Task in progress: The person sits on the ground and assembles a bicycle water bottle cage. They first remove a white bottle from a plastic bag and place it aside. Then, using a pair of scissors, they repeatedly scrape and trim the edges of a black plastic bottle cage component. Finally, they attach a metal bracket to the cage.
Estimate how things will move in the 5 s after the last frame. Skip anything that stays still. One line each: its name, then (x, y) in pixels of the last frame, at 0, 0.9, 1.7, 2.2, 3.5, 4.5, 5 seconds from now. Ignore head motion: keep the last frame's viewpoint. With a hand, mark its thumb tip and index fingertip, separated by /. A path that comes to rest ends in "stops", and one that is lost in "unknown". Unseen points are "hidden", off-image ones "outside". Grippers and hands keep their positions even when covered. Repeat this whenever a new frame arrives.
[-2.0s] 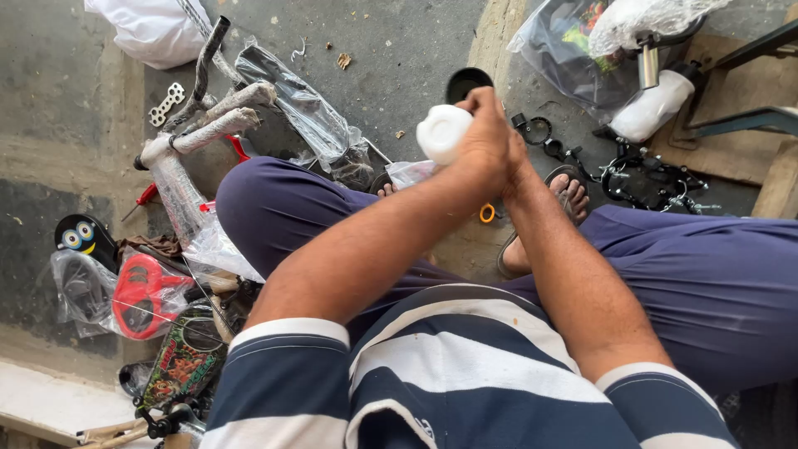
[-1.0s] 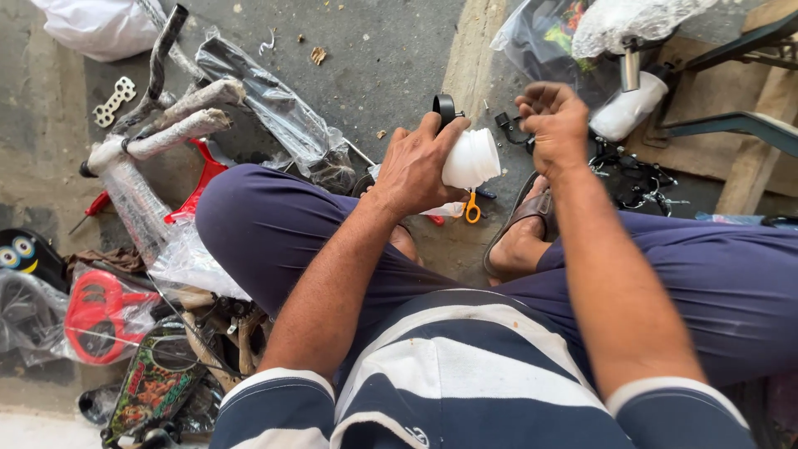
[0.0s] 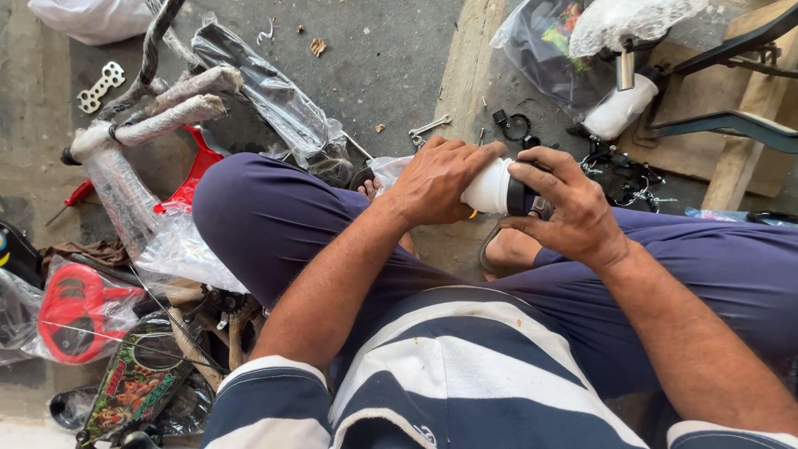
white plastic water bottle: (485, 186) (458, 107) (642, 80) (613, 101) (538, 212) (537, 192) (540, 184)
black bottle cap: (522, 191) (485, 168) (503, 177) stops
small clear plastic bag: (389, 171) (389, 171) (389, 171) (496, 150) (497, 119) (511, 154) (506, 134)
left hand: (468, 212)/(503, 147) (466, 144)/(442, 73) (463, 165)/(465, 162) (474, 151)/(460, 143) (474, 121)/(482, 107) (469, 140)/(490, 126) (458, 126)/(479, 101)
right hand: (506, 224)/(516, 164) (488, 192)/(488, 148) (648, 102)/(692, 62) (633, 122)/(668, 63) (522, 201)/(512, 144) (522, 170)/(533, 132) (542, 168)/(554, 127)

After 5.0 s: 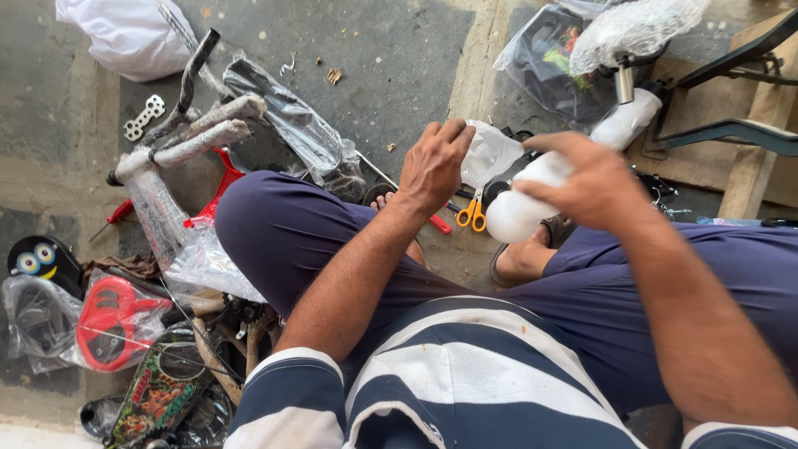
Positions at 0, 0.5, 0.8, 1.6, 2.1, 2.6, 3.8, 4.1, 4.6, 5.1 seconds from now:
white plastic water bottle: (526, 200) (522, 146) (495, 155) (490, 147) (493, 157) (443, 252) (405, 293) (401, 291) (410, 293) (407, 287)
small clear plastic bag: (489, 152) (478, 166) (446, 129) (455, 133) (493, 157) (444, 245) (402, 293) stops
left hand: (450, 149)/(469, 126) (462, 160)/(473, 127) (470, 170)/(482, 128) (477, 170)/(482, 121) (490, 169)/(492, 123) (461, 227)/(458, 206) (404, 242)/(394, 228) (385, 281)/(393, 254) (419, 288)/(409, 285) (410, 279)/(400, 231)
right hand: (526, 184)/(536, 146) (527, 173)/(564, 125) (498, 196)/(513, 147) (497, 193)/(499, 154) (517, 177)/(520, 159) (493, 217)/(493, 206) (426, 312)/(425, 277) (430, 308)/(428, 290) (432, 294)/(427, 276) (435, 294)/(429, 281)

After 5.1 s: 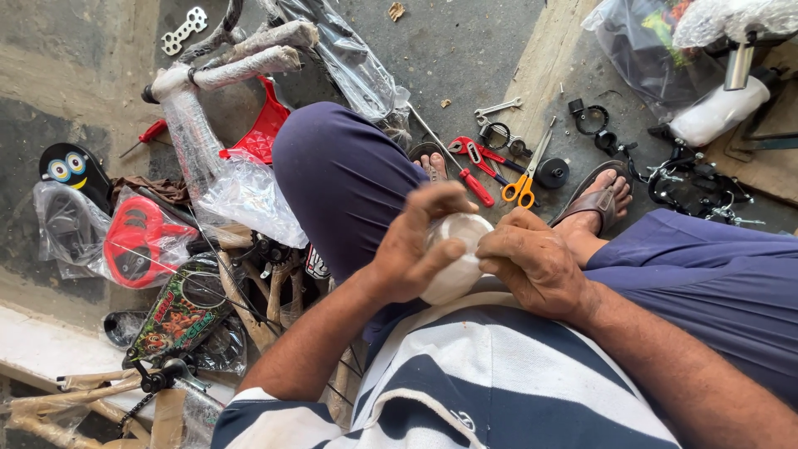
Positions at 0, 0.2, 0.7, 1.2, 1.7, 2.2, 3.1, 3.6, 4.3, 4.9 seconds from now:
white plastic water bottle: (456, 256) (459, 249) (484, 159) (528, 158) (532, 198) (521, 236) (513, 234) (513, 235) (515, 240) (517, 234)
black bottle cap: (552, 173) (552, 173) (552, 173) (561, 184) (573, 196) (549, 234) (541, 235) (540, 235) (545, 219) (543, 232)
small clear plastic bag: (454, 262) (458, 251) (483, 164) (525, 161) (532, 198) (521, 236) (513, 234) (513, 235) (515, 242) (517, 234)
left hand: (465, 248)/(459, 193) (466, 286)/(469, 190) (510, 196)/(493, 122) (535, 189)/(534, 128) (539, 229)/(545, 174) (524, 265)/(554, 170) (519, 267)/(555, 153) (518, 266)/(555, 151) (521, 264)/(552, 153) (527, 260)/(556, 148)
right hand: (481, 266)/(480, 253) (483, 266)/(480, 255) (542, 105)/(558, 77) (554, 182)/(553, 158) (582, 230)/(559, 156) (549, 269)/(543, 198) (523, 256)/(540, 203) (521, 253)/(536, 197) (520, 225)/(545, 199) (522, 247)/(545, 201)

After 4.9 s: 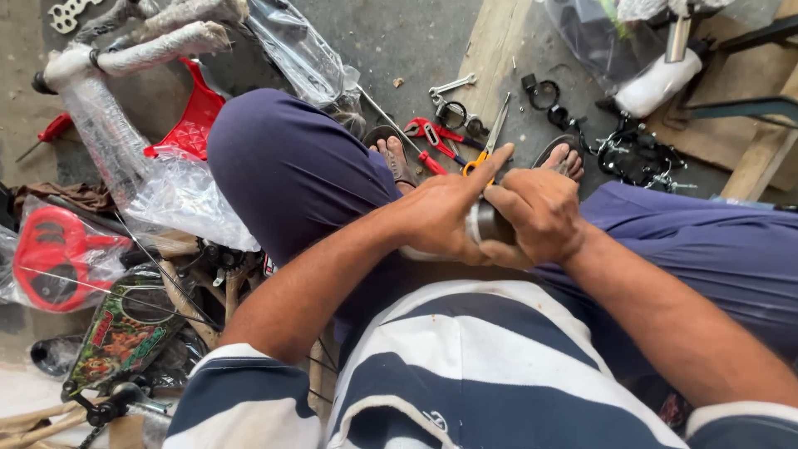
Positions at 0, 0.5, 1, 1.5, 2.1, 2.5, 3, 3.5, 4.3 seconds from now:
white plastic water bottle: (470, 226) (466, 222) (480, 231) (474, 222) (632, 171) (626, 171) (520, 122) (516, 144) (518, 133)
black bottle cap: (494, 222) (495, 211) (510, 231) (497, 215) (626, 135) (623, 135) (566, 104) (573, 134) (561, 112)
small clear plastic bag: (470, 226) (466, 222) (480, 231) (474, 222) (631, 174) (625, 174) (518, 124) (514, 149) (513, 142)
left hand: (481, 251)/(500, 138) (492, 261)/(505, 171) (485, 272)/(491, 203) (492, 252)/(478, 198) (510, 60)/outside (504, 38)/outside (522, 154)/(529, 70) (525, 182)/(527, 118) (535, 173)/(514, 116)
right hand: (476, 241)/(494, 192) (518, 219)/(522, 189) (500, 267)/(506, 190) (486, 195)/(497, 189) (639, 154)/(634, 126) (612, 149)/(641, 120) (589, 61)/(561, 109) (589, 126)/(578, 95) (552, 119)/(554, 82)

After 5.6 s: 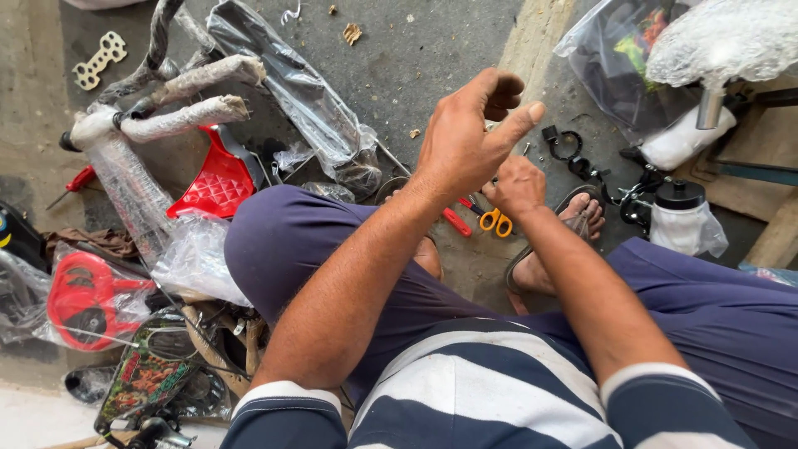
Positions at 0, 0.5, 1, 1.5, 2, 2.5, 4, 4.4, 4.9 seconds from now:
black plastic ring clamp: hidden (546, 183) (573, 154) (568, 133) (573, 172) (570, 172) (540, 160) (534, 148) (510, 175)
orange-handled scissors: (496, 218) (496, 218) (496, 218) (496, 218) (496, 218) (496, 218) (526, 204) (595, 184) (512, 199)
left hand: (537, 110)/(514, 86) (547, 173)/(550, 140) (506, 102)/(507, 90) (470, 164)/(464, 147) (574, 196)/(577, 138) (556, 187)/(551, 155) (537, 115)/(562, 107) (554, 162)/(543, 135) (543, 179)/(546, 144)
right hand: (484, 180)/(493, 164) (558, 212)/(565, 182) (560, 174)/(587, 159) (600, 132)/(580, 129) (599, 147)/(586, 145) (592, 172)/(580, 154) (509, 216)/(526, 196) (590, 184)/(595, 191) (514, 204)/(517, 176)

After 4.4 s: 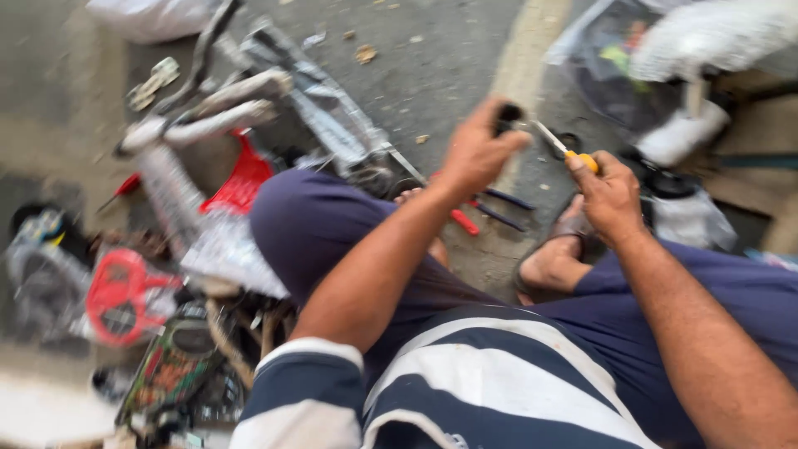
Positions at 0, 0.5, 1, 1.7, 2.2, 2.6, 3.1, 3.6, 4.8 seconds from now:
black plastic ring clamp: (507, 118) (493, 124) (490, 126) (502, 165) (509, 171) (512, 173) (507, 178) (471, 161) (468, 169)
orange-handled scissors: (567, 152) (508, 188) (522, 116) (521, 153) (528, 162) (534, 162) (537, 162) (656, 214) (541, 192)
left hand: (527, 131)/(518, 113) (509, 130)/(518, 116) (521, 135)/(501, 117) (522, 184)/(513, 166) (530, 193)/(525, 172) (535, 195)/(532, 173) (537, 195)/(540, 166) (506, 164)/(493, 137) (495, 182)/(485, 165)
right hand: (569, 162)/(576, 172) (510, 201)/(512, 177) (570, 118)/(550, 131) (570, 147)/(561, 155) (566, 162)/(578, 148) (574, 168)/(583, 151) (556, 184)/(539, 165) (600, 210)/(589, 200) (558, 218)/(561, 199)

